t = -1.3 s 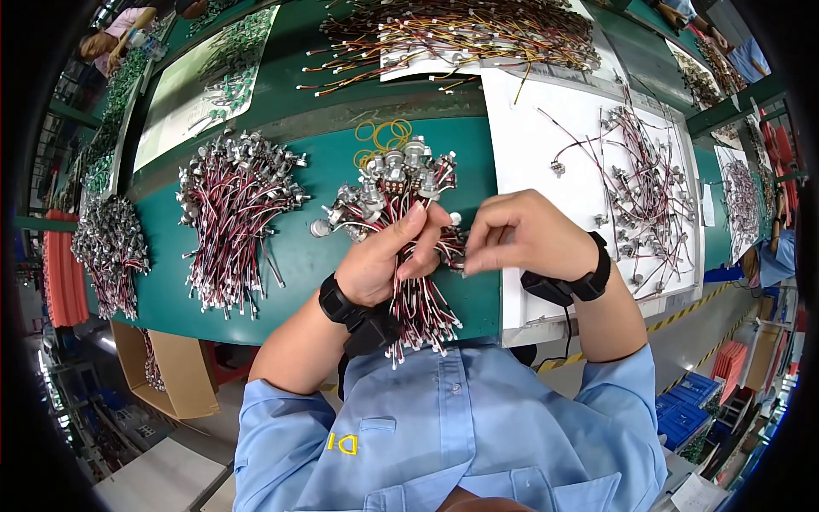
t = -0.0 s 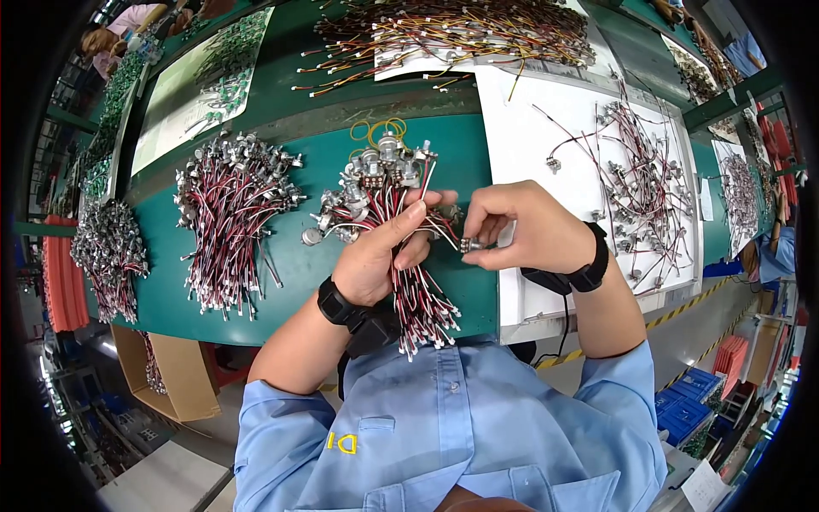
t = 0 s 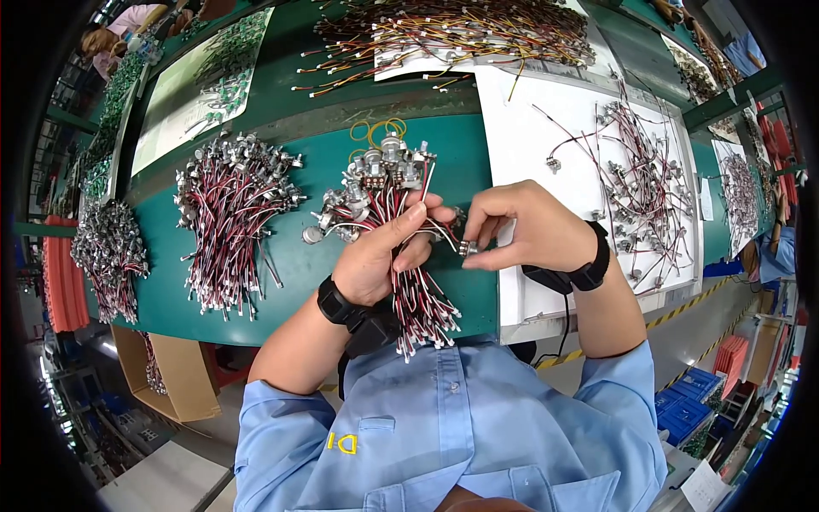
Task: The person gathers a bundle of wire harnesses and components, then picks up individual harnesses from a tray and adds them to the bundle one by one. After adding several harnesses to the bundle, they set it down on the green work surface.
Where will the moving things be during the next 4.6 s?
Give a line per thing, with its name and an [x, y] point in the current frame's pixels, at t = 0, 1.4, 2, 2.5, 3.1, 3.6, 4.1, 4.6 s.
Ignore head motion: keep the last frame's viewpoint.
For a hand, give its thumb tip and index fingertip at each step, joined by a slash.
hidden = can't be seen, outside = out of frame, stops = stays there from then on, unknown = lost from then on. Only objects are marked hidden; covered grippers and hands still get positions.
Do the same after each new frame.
bundle of red, white and black wire harnesses with metal potentiometers: [398, 233] [394, 231] [404, 241] [398, 238] [402, 238] [411, 248] [397, 240] [396, 238]
left hand: [413, 203]/[436, 202] [414, 195]/[438, 201] [434, 211]/[449, 233] [416, 205]/[441, 215] [435, 230]/[451, 216] [443, 229]/[449, 238] [424, 219]/[431, 217] [422, 218]/[430, 215]
right hand: [479, 253]/[474, 228] [476, 236]/[477, 213] [463, 222]/[468, 193] [469, 217]/[461, 190] [476, 217]/[475, 204] [458, 217]/[464, 208] [471, 193]/[459, 193] [468, 194]/[457, 195]

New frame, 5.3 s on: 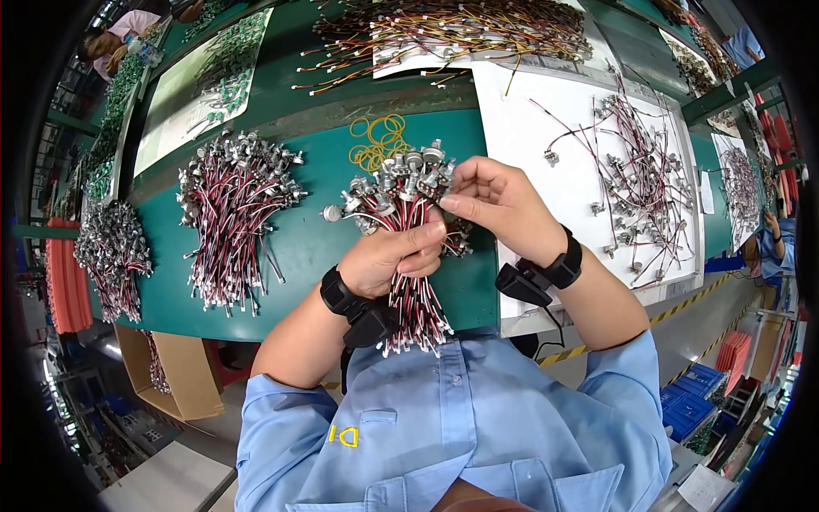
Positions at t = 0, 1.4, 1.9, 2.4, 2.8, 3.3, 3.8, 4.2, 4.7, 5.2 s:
bundle of red, white and black wire harnesses with metal potentiometers: [406, 236] [407, 238] [401, 234] [399, 228] [427, 243] [397, 227] [394, 228] [404, 236] [399, 231] [395, 226]
left hand: [429, 217]/[439, 237] [435, 214]/[454, 237] [422, 198]/[442, 217] [424, 200]/[446, 187] [465, 230]/[473, 232] [425, 205]/[436, 207] [426, 204]/[441, 192] [434, 221]/[456, 236] [430, 212]/[442, 220] [429, 208]/[442, 200]
right hand: [450, 203]/[451, 194] [464, 206]/[455, 184] [467, 209]/[461, 183] [476, 222]/[474, 192] [465, 227]/[472, 203] [478, 198]/[469, 164] [489, 226]/[474, 212] [469, 189]/[457, 191] [474, 190]/[465, 178] [480, 207]/[472, 200]

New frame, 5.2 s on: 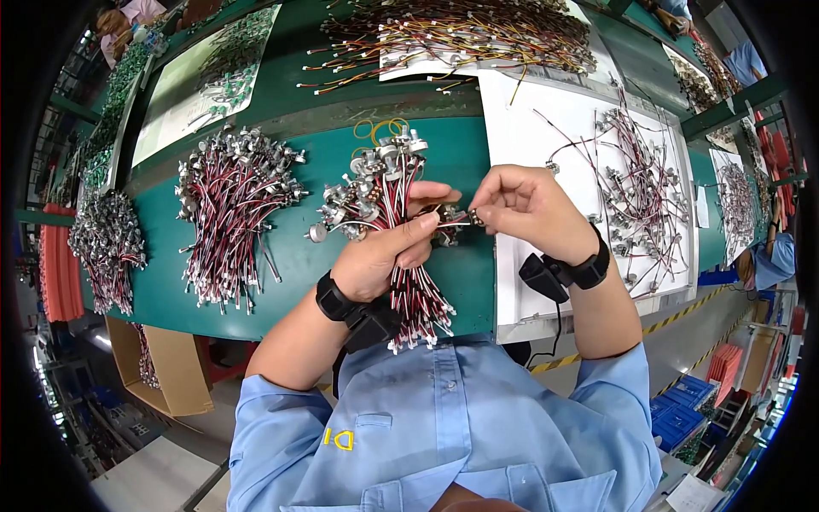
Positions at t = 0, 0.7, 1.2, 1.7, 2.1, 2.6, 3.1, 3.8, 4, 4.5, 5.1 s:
bundle of red, white and black wire harnesses with metal potentiometers: [397, 229] [402, 233] [402, 234] [406, 240] [401, 236] [401, 236] [409, 243] [404, 240] [403, 239] [410, 245] [404, 239]
left hand: [432, 212]/[444, 205] [412, 196]/[439, 223] [422, 194]/[448, 198] [434, 213]/[459, 228] [425, 208]/[449, 215] [423, 200]/[446, 211] [429, 214]/[451, 245] [426, 203]/[459, 210] [425, 202]/[455, 200] [422, 209]/[457, 241] [421, 205]/[460, 213]
right hand: [482, 214]/[474, 207] [472, 213]/[474, 185] [495, 260]/[489, 231] [483, 199]/[475, 168] [484, 204]/[471, 181] [498, 235]/[483, 220] [474, 192]/[469, 194] [482, 216]/[472, 201] [488, 240]/[477, 225] [479, 199]/[478, 166] [485, 215]/[486, 169]

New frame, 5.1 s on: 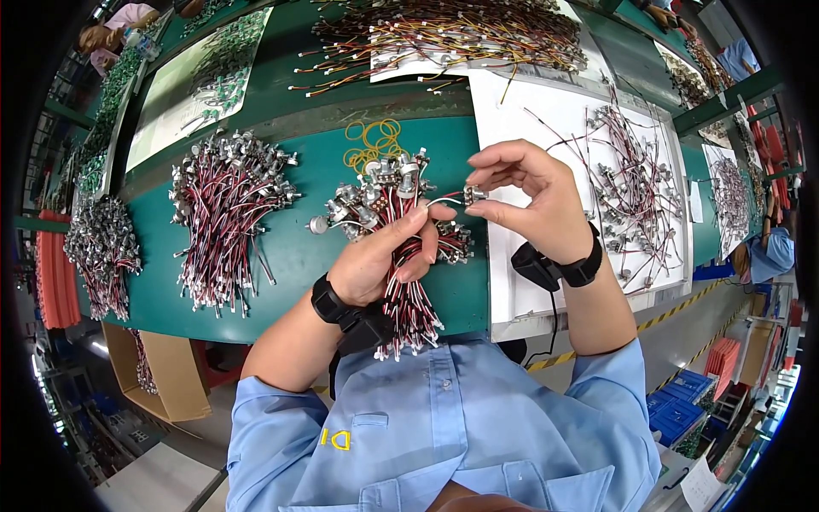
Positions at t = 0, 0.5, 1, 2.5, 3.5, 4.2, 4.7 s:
left hand: [413, 205]/[452, 213] [429, 218]/[456, 211] [421, 216]/[452, 243] [422, 207]/[440, 222] [417, 219]/[439, 260] [423, 201]/[449, 223] [448, 238]/[460, 247]
right hand: [476, 214]/[478, 168] [510, 264]/[500, 245] [478, 207]/[470, 174] [473, 218]/[466, 189] [462, 220]/[463, 192] [471, 248]/[470, 219] [452, 225]/[452, 199]

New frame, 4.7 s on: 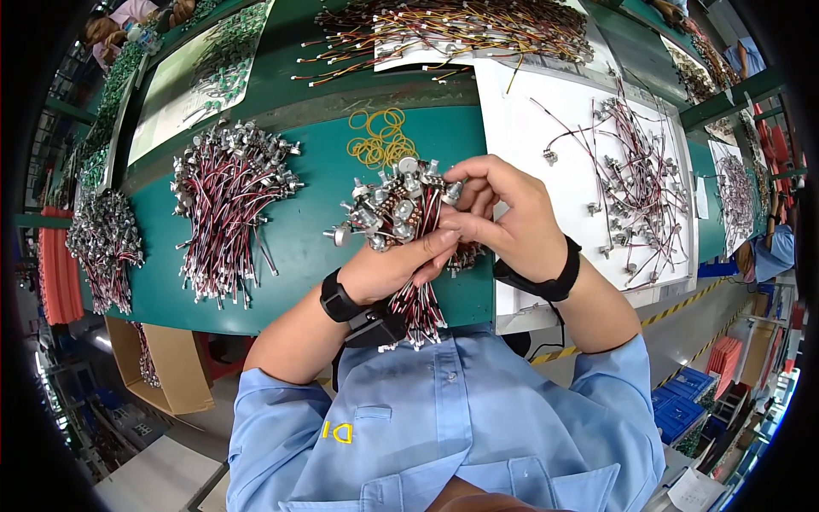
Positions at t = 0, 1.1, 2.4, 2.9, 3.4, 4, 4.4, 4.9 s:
left hand: [452, 229]/[464, 238] [422, 197]/[442, 201] [447, 231]/[466, 238] [423, 201]/[447, 227] [435, 206]/[463, 205] [428, 204]/[449, 227] [438, 211]/[446, 217] [446, 224]/[444, 226]
right hand: [457, 215]/[457, 189] [470, 214]/[468, 194] [477, 192]/[470, 179] [478, 200]/[475, 168] [492, 220]/[486, 204] [476, 191]/[469, 180] [475, 214]/[467, 200] [475, 236]/[469, 229]

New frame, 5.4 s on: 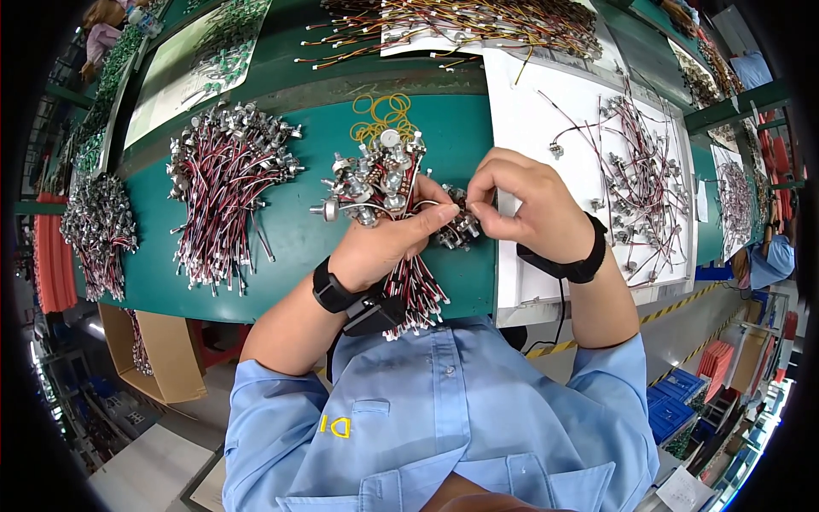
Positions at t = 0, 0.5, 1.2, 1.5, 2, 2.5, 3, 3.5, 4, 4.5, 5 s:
left hand: [451, 210]/[444, 209] [427, 175]/[455, 193] [430, 186]/[448, 216] [439, 193]/[450, 206] [453, 216]/[448, 218] [452, 216]/[444, 218] [446, 207]/[441, 208] [427, 198]/[456, 221] [431, 188]/[446, 213] [438, 185]/[456, 188] [441, 197]/[453, 219]
right hand: [479, 212]/[484, 204] [488, 221]/[487, 206] [478, 200]/[481, 175] [478, 207]/[483, 182] [478, 219]/[475, 209] [479, 219]/[476, 214] [476, 216]/[477, 193] [480, 207]/[482, 192] [473, 210]/[477, 180] [488, 235]/[483, 208] [480, 179]/[471, 169]

